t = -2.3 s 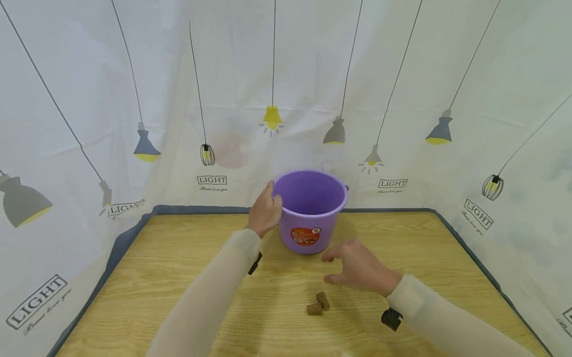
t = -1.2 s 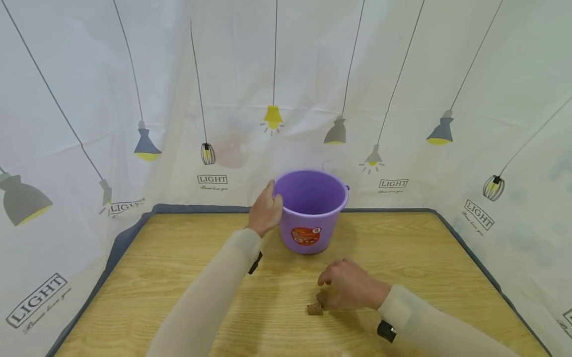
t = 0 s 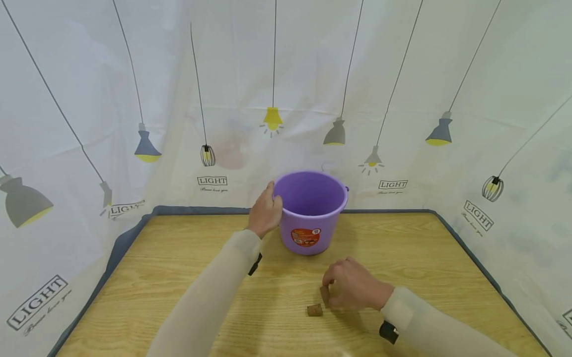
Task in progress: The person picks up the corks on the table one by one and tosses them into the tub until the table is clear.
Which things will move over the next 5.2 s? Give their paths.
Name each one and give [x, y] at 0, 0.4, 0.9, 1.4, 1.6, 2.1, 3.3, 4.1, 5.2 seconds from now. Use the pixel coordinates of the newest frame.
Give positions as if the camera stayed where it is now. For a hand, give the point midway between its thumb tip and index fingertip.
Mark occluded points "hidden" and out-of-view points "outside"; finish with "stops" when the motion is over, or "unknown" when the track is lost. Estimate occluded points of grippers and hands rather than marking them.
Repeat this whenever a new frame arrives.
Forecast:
brown cork: [325, 296] [323, 279] [322, 264] [323, 250] [323, 243] [325, 228] [326, 201] [325, 199] hidden
right hand: [325, 288] [323, 278] [321, 267] [321, 252] [322, 245] [321, 233] [321, 205] [319, 203] [323, 207]

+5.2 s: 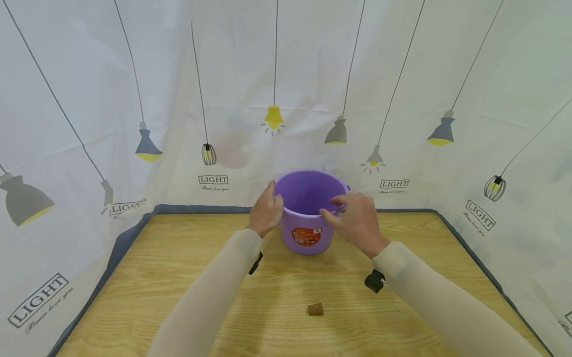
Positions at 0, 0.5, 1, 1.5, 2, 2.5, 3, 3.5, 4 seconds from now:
right hand: [324, 206] [325, 211] [323, 219] [322, 226] [320, 235] [318, 250] [316, 265] [316, 280] [314, 295]

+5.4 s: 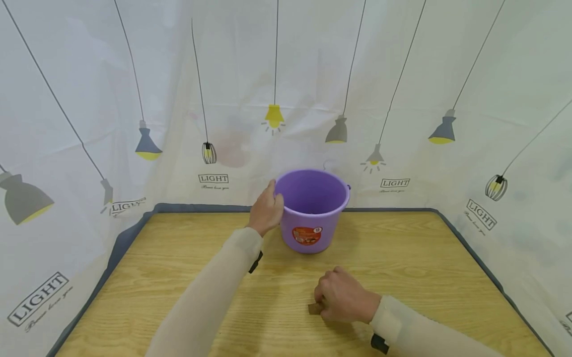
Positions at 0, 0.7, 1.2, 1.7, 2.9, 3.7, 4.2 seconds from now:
brown cork: [316, 308] [314, 299] [315, 285] [315, 272] [317, 241] [319, 220] [321, 208]
right hand: [323, 304] [318, 296] [319, 284] [319, 273] [319, 244] [319, 223] [320, 211]

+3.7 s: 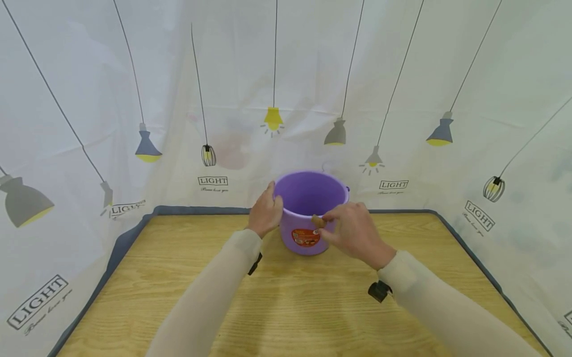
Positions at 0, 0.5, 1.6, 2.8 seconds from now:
brown cork: [318, 221] [320, 209] [320, 201] hidden
right hand: [318, 225] [319, 212] [319, 208] [334, 196]

